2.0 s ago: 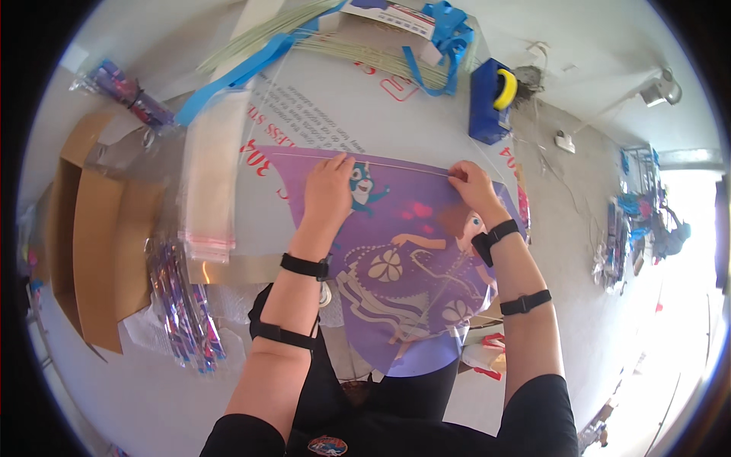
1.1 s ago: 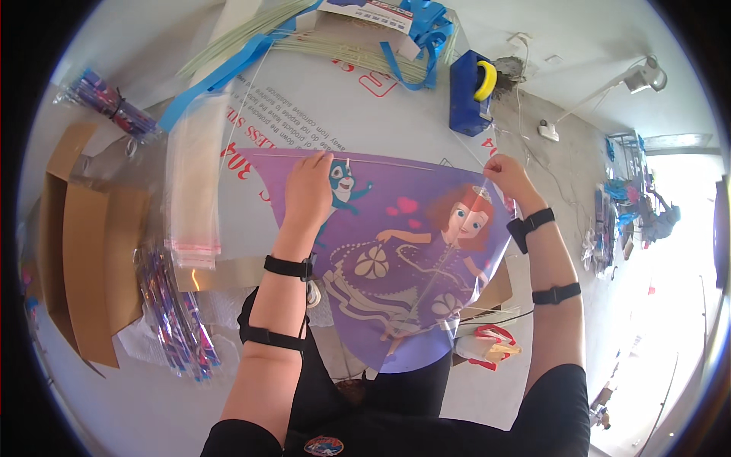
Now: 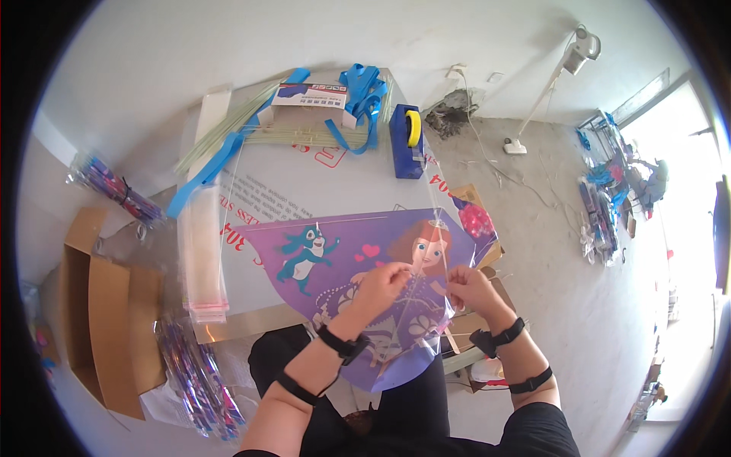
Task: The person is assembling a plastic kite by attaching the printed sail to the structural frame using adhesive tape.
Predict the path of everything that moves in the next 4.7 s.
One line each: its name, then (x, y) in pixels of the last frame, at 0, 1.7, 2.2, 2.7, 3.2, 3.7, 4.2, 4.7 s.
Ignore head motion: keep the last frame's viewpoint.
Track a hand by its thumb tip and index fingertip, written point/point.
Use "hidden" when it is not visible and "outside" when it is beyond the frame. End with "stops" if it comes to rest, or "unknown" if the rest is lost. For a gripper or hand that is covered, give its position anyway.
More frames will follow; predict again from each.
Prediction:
thin pale kite rod: (425, 276) (425, 244) (423, 250) (386, 258) (386, 245) (418, 245) (406, 236) (326, 235)
left hand: (407, 275)/(407, 270) (427, 264)/(426, 268) (428, 259)/(428, 263) (386, 248)/(387, 252) (341, 169)/(341, 175) (411, 167)/(404, 174) (347, 169)/(345, 169) (241, 236)/(238, 237)
right hand: (448, 285)/(446, 283) (427, 166)/(426, 170) (433, 310)/(428, 316) (438, 312)/(435, 317) (442, 313)/(437, 318) (434, 313)/(429, 319) (459, 314)/(458, 316) (418, 237)/(415, 232)

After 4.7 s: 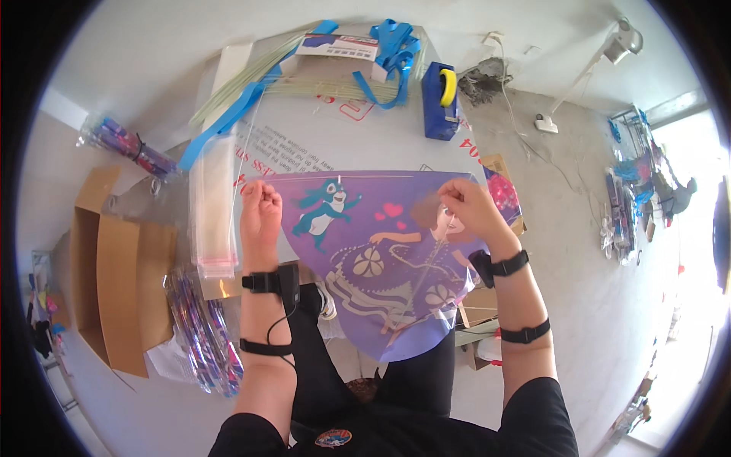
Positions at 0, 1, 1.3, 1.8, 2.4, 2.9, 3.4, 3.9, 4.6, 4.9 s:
thin pale kite rod: (348, 189) (341, 175) stops
right hand: (447, 201)/(444, 195) (429, 175)/(429, 175) (431, 175)/(431, 175) (425, 176)/(430, 167) (425, 176)/(430, 168) (422, 178)/(428, 170) stops

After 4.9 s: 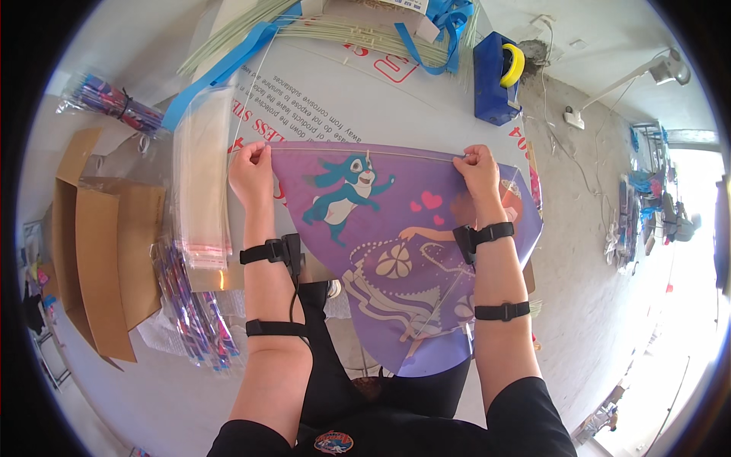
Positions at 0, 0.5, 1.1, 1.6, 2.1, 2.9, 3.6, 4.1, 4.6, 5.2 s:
thin pale kite rod: (368, 151) (369, 151) (370, 151) (371, 150) (370, 150) (365, 147) (364, 136) (367, 144) stops
left hand: (266, 148)/(261, 146) (267, 148)/(263, 147) (269, 149)/(265, 148) (271, 149)/(264, 147) (271, 149)/(264, 147) (262, 158)/(253, 154) (323, 204)/(308, 178) unknown
right hand: (454, 161)/(466, 153) (453, 161)/(466, 153) (453, 161)/(468, 153) (453, 161)/(467, 154) (452, 161)/(468, 156) (450, 156)/(467, 155) (457, 151)/(461, 149) (412, 166)/(397, 151) (397, 166)/(377, 155) (481, 182)/(463, 165)

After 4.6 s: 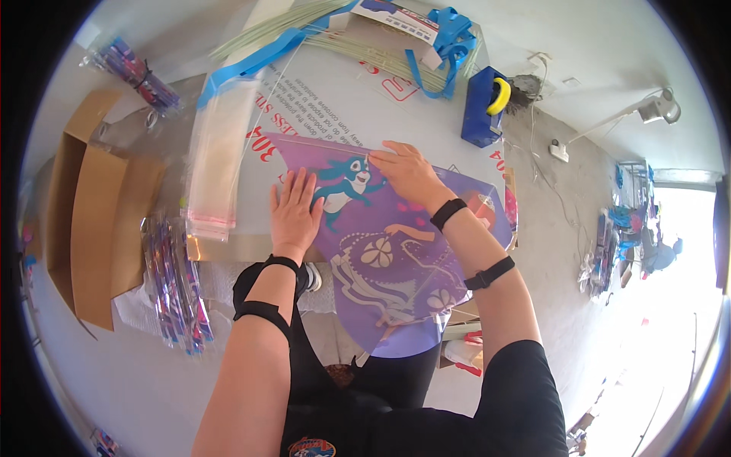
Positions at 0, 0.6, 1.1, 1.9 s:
right hand: (390, 172)/(374, 160) (461, 195)/(446, 179) (396, 175)/(384, 163) (374, 170)/(361, 156)

